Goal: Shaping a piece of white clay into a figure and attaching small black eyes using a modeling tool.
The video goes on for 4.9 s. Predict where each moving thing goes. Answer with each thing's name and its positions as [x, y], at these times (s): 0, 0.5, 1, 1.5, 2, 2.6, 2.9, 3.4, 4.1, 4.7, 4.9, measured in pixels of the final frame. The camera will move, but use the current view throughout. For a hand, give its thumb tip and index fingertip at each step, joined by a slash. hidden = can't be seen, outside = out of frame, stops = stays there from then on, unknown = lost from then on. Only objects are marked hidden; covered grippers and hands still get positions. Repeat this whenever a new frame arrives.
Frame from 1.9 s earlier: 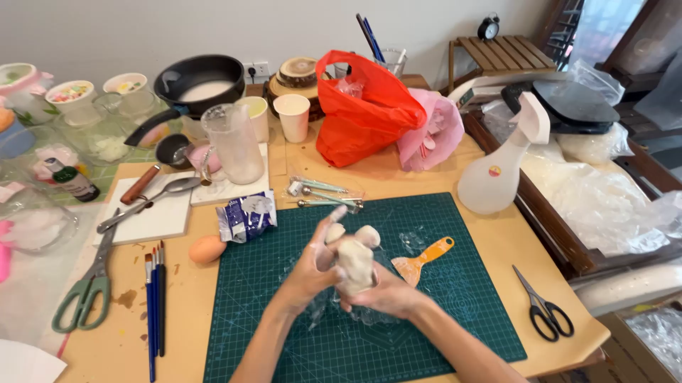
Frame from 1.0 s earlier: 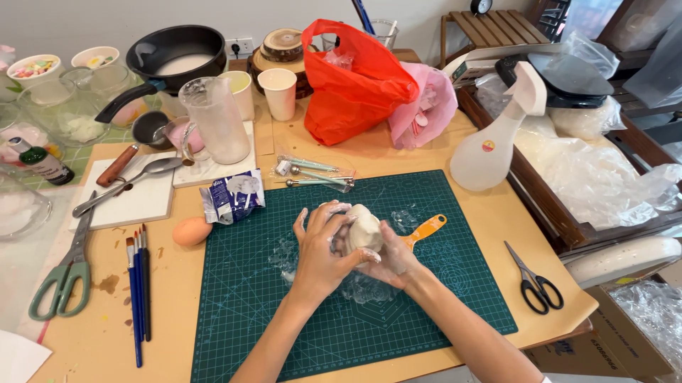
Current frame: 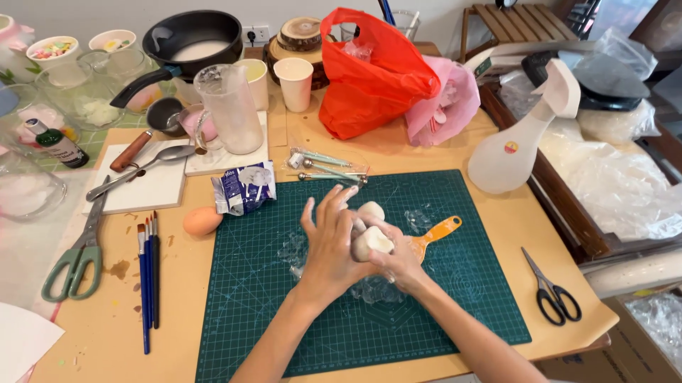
large lump of white clay: [371, 244] [387, 243] [366, 251] [349, 237] [302, 232] [297, 272] [293, 294] [306, 288] [307, 276] [303, 314] [300, 315]
left hand: [387, 264]/[361, 217] [303, 187]/[317, 188] [347, 205]/[340, 176] [366, 230]/[350, 192] [337, 262]/[297, 211] [343, 277]/[322, 232] [327, 312]/[308, 270] [328, 298]/[300, 257] [321, 277]/[313, 246] [319, 284]/[300, 244] [348, 271]/[326, 225]
right hand: [370, 246]/[359, 219] [379, 213]/[372, 220] [404, 220]/[372, 186] [366, 207]/[375, 173] [345, 237]/[346, 200] [375, 270]/[370, 229] [360, 273]/[352, 234] [343, 279]/[341, 239] [344, 276]/[343, 236] [344, 271]/[342, 231] [355, 267]/[351, 227]

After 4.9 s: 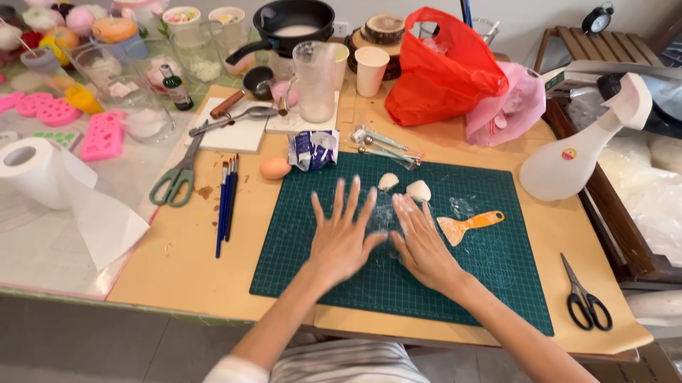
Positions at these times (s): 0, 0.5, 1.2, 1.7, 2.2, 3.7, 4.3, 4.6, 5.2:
large lump of white clay: [338, 260] [331, 263] [323, 267] [368, 175] [372, 185] [373, 197] [374, 195] [392, 180] [395, 180]
left hand: [385, 234]/[372, 189] [377, 240]/[367, 195] [341, 287]/[337, 265] [356, 151]/[370, 146] [368, 169]/[368, 154] [366, 197]/[379, 177] [369, 177]/[364, 156] [390, 200]/[385, 156] [388, 187]/[387, 156]
right hand: [392, 232]/[395, 195] [419, 226]/[428, 189] [430, 232]/[442, 192] [359, 204]/[382, 149] [370, 196]/[373, 163] [383, 191]/[376, 181] [375, 203]/[377, 182] [408, 177]/[396, 174] [408, 183]/[405, 165]

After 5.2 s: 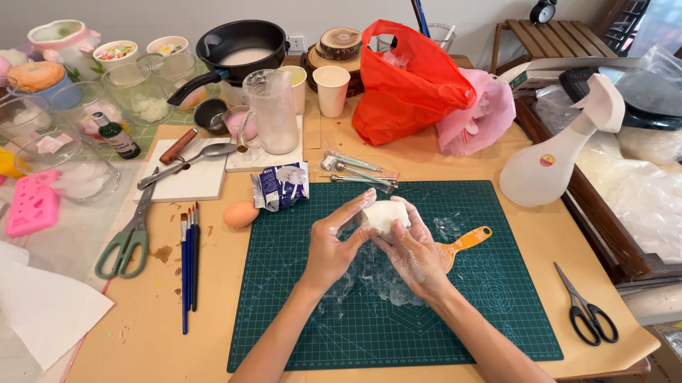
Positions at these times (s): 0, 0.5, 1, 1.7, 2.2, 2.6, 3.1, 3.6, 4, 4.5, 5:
large lump of white clay: [385, 218] [376, 221] [383, 220] [384, 227] [391, 231] [392, 235] [401, 242] [407, 237] [404, 261] [362, 268] [310, 260]
left hand: [379, 230]/[372, 195] [348, 210]/[365, 203] [366, 230]/[368, 210] [370, 239]/[374, 209] [385, 252]/[379, 209] [393, 261]/[377, 204] [410, 257]/[395, 237] [393, 246]/[393, 233] [353, 208]/[363, 214] [368, 283]/[375, 246] [322, 270]/[312, 245]
right hand: [398, 219]/[392, 197] [381, 235]/[392, 203] [395, 223]/[395, 199] [386, 255]/[400, 205] [394, 235]/[389, 213] [395, 232]/[388, 220] [424, 221]/[407, 226] [409, 226]/[386, 208] [388, 253]/[390, 255] [358, 291]/[342, 247] [343, 281]/[336, 230]

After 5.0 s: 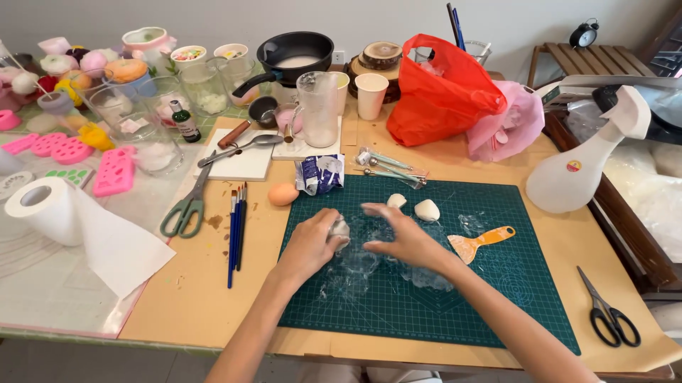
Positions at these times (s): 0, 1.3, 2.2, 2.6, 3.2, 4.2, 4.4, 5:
left hand: [347, 239]/[340, 217] [351, 226]/[340, 196] [332, 227]/[336, 210] [349, 248]/[347, 222] [330, 230]/[330, 220] [337, 231]/[330, 212] [339, 236]/[334, 220] [340, 223]/[336, 221]
right hand: [364, 252]/[363, 207] [357, 249]/[361, 209] [335, 246]/[348, 219] [339, 251]/[343, 208] [333, 241]/[338, 218] [345, 245]/[349, 206] [348, 243]/[345, 218] [337, 253]/[341, 213]

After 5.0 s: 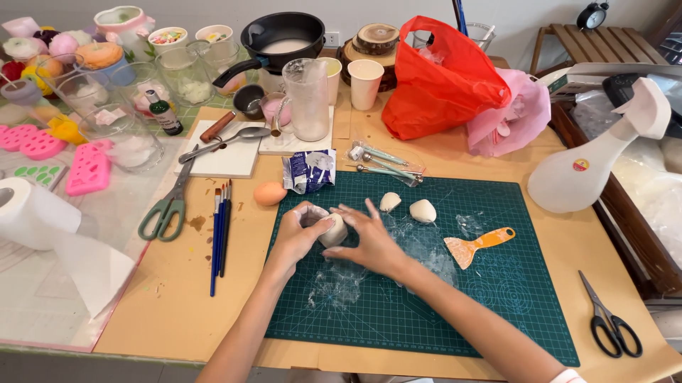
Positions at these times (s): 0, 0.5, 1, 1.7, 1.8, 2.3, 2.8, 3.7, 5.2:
large lump of white clay: [331, 230] [330, 225] [330, 225] [335, 229] [333, 228] [385, 227] [390, 217] [419, 227] [393, 205]
left hand: [331, 221]/[327, 218] [334, 219]/[326, 214] [342, 236]/[329, 209] [343, 239]/[340, 207] [342, 241]/[339, 208] [386, 232]/[383, 199] [397, 236]/[390, 182] [434, 269]/[393, 208] [392, 195]/[382, 168]
right hand: [328, 254]/[332, 210] [323, 244]/[333, 217] [332, 256]/[348, 191] [358, 255]/[358, 203] [363, 248]/[360, 204] [404, 187]/[360, 212] [448, 187]/[389, 187] [461, 184]/[424, 143] [427, 184]/[391, 168]

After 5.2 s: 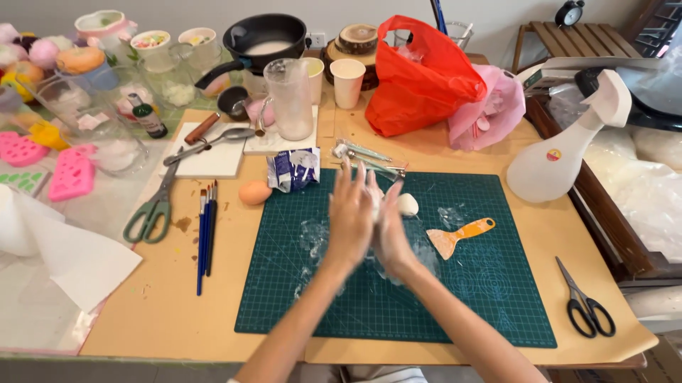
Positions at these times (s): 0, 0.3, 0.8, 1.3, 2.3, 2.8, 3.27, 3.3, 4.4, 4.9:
large lump of white clay: [374, 205] [372, 205] [387, 218] [320, 227] [305, 239] [297, 246] [305, 250] [306, 247] [288, 253] [288, 251]
left hand: [372, 196]/[363, 170] [376, 197]/[361, 170] [390, 231]/[368, 189] [313, 257]/[323, 218] [358, 229]/[329, 183] [286, 227]/[294, 209] [299, 261]/[307, 235] [302, 259]/[307, 233] [230, 238]/[239, 227] [227, 236]/[234, 227]
right hand: [405, 184]/[373, 170] [400, 181]/[370, 168] [432, 168]/[395, 158] [440, 172]/[412, 167] [449, 183]/[403, 170] [371, 201]/[363, 180] [326, 188]/[329, 168] [324, 187]/[326, 167] [266, 241]/[277, 188] [269, 238]/[282, 190]

